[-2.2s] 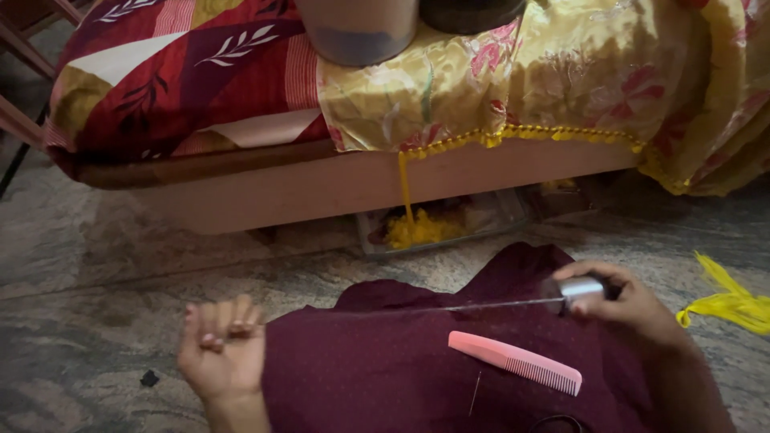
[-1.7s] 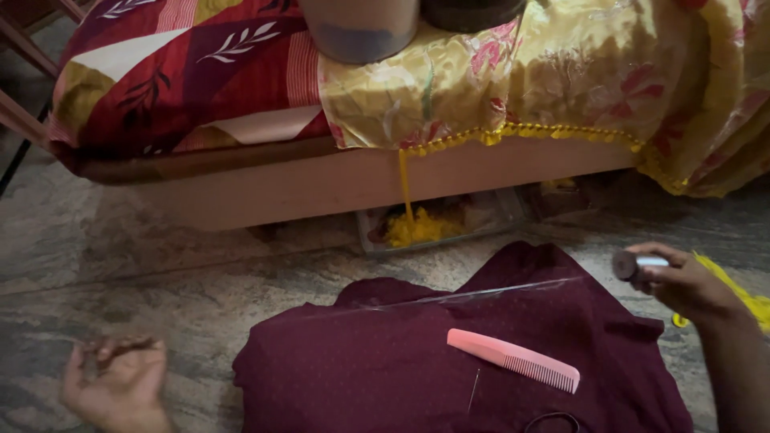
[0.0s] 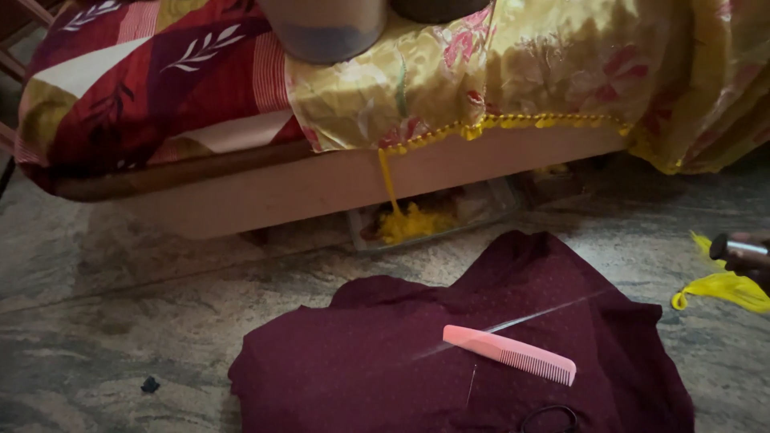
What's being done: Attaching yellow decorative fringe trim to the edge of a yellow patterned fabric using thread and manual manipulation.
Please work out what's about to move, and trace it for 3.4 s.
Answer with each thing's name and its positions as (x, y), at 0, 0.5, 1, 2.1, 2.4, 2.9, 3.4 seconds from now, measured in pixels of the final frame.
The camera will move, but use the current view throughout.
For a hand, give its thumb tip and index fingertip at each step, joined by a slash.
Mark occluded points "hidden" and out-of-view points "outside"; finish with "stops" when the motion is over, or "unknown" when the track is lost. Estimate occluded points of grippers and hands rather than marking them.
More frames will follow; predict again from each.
spool of silver thread: hidden (741, 238) (640, 231) (643, 246) (714, 258) (753, 354) hidden
length of silver thread: hidden (419, 341) (383, 352) (362, 349) (547, 309) (401, 392) (365, 419)

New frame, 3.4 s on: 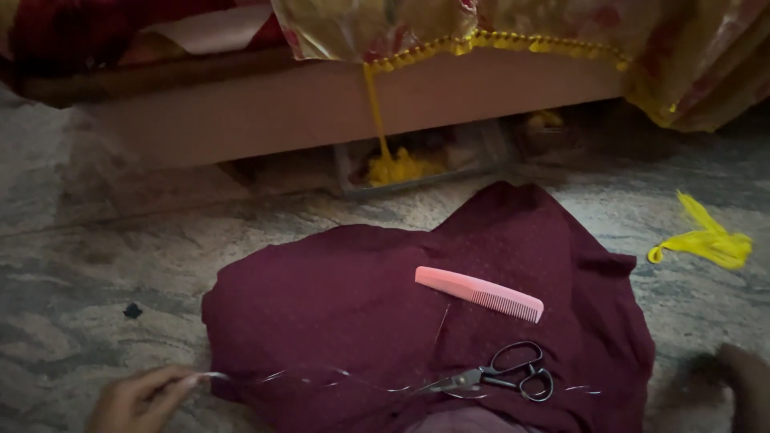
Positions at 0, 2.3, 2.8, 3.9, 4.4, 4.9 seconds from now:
pink comb: (480, 292) (554, 281) (590, 312) (617, 218) (623, 155) (623, 155)
length of silver thread: (343, 373) (406, 352) (400, 363) (449, 312) (438, 270) (451, 245)
left hand: (195, 378)/(197, 381) (295, 417)/(304, 393) (316, 393)/(318, 386) (369, 328)/(371, 330) (403, 263)/(412, 268) (409, 294)/(419, 298)
right hand: (705, 359)/(713, 365) (574, 307)/(550, 287) (573, 328)/(568, 330) (601, 226)/(615, 207) (470, 279)/(461, 281) (495, 199)/(495, 198)

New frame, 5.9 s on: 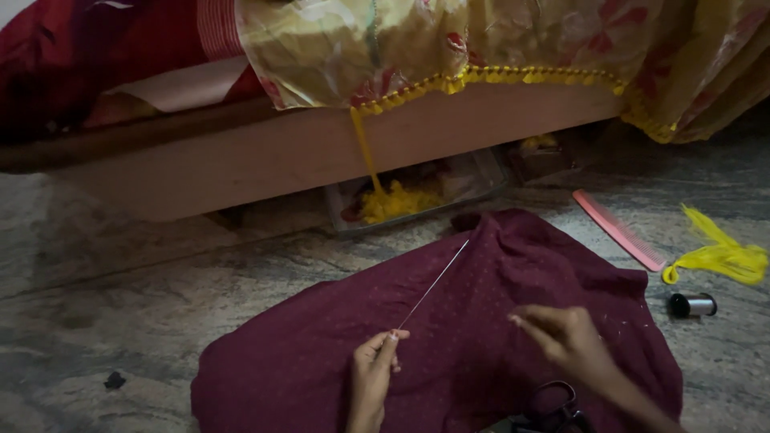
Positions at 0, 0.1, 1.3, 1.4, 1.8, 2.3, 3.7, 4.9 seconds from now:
spool of silver thread: (693, 306) (693, 306) (693, 306) (693, 306) (693, 306) (693, 306) (693, 306) (660, 270)
length of silver thread: (433, 284) (433, 279) (477, 296) (482, 300) (478, 309) (482, 311) (453, 299) (436, 291)
left hand: (393, 334)/(407, 335) (387, 331)/(392, 322) (458, 359)/(460, 362) (474, 365)/(477, 363) (464, 372)/(470, 376) (475, 375)/(480, 378) (406, 373)/(414, 380) (394, 355)/(405, 359)
right hand: (521, 324)/(510, 310) (503, 338)/(493, 321) (493, 351)/(483, 335) (493, 361)/(479, 345) (492, 397)/(494, 372) (490, 401)/(490, 390) (502, 219)/(501, 225) (640, 267)/(669, 264)

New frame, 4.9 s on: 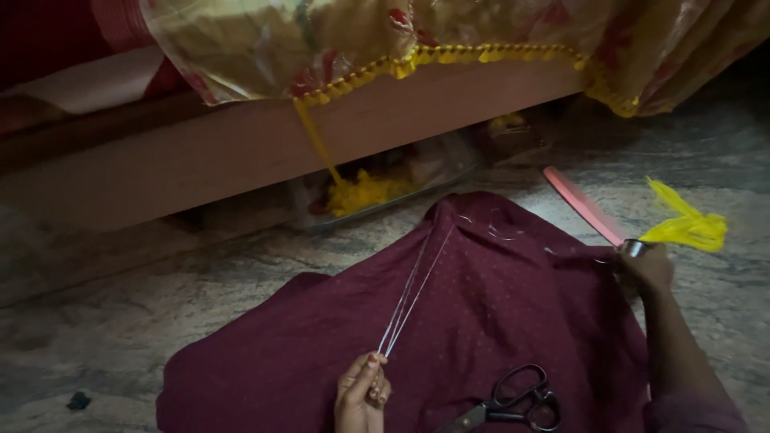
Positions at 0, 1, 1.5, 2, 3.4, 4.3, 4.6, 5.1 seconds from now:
spool of silver thread: (634, 250) hidden hidden hidden (587, 363) stops
length of silver thread: (411, 289) (418, 285) (412, 283) (415, 279) (416, 286) (418, 281) (423, 278) (427, 277)
left hand: (372, 358)/(383, 361) (384, 344)/(396, 352) (382, 336)/(390, 340) (383, 331)/(392, 338) (384, 342)/(394, 347) (389, 339)/(399, 344) (393, 338)/(404, 346) (396, 338)/(407, 344)

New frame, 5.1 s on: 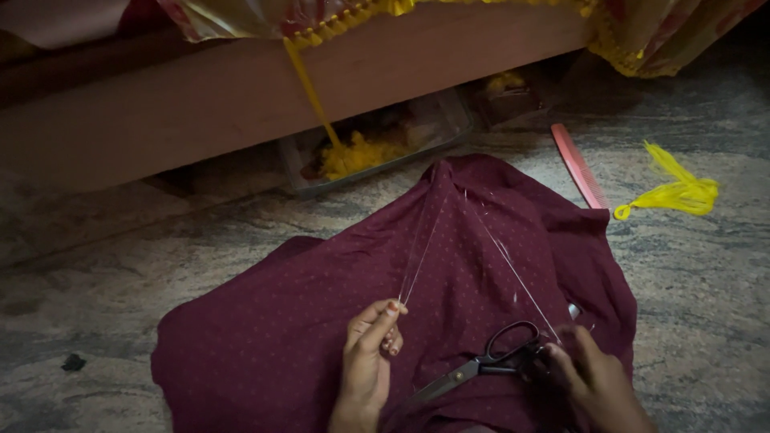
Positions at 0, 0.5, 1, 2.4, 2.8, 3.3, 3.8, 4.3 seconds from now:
length of silver thread: (422, 253) (424, 253) (440, 271) (437, 272) (458, 283) (452, 271) (441, 286) (450, 281)
left hand: (391, 307)/(403, 314) (400, 306)/(411, 312) (419, 317)/(425, 316) (416, 314)/(422, 315) (429, 313)/(439, 320) (444, 327)/(454, 333) (412, 349)/(418, 353) (424, 359)/(431, 373)
right hand: (552, 354)/(558, 334) (518, 398)/(518, 382) (458, 409)/(463, 391) (499, 344)/(483, 345) (463, 384)/(456, 376) (496, 334)/(484, 326) (484, 232)/(479, 239) (473, 195)/(470, 200)

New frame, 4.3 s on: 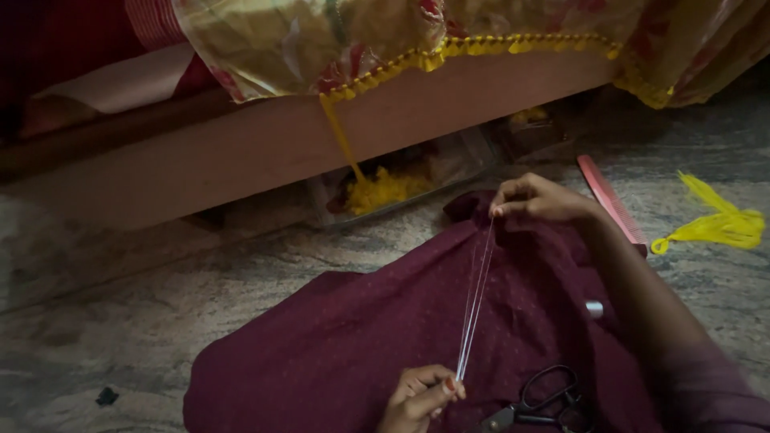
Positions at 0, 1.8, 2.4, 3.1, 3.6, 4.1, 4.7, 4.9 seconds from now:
length of silver thread: (475, 303) (467, 293) (479, 302) (448, 286) (467, 300) stops
left hand: (451, 385)/(459, 399) (454, 362)/(464, 368) (466, 373)/(475, 379) (426, 358)/(437, 361) (454, 372)/(461, 377) (463, 375)/(468, 382) (460, 370)/(467, 371) (463, 371)/(469, 370)

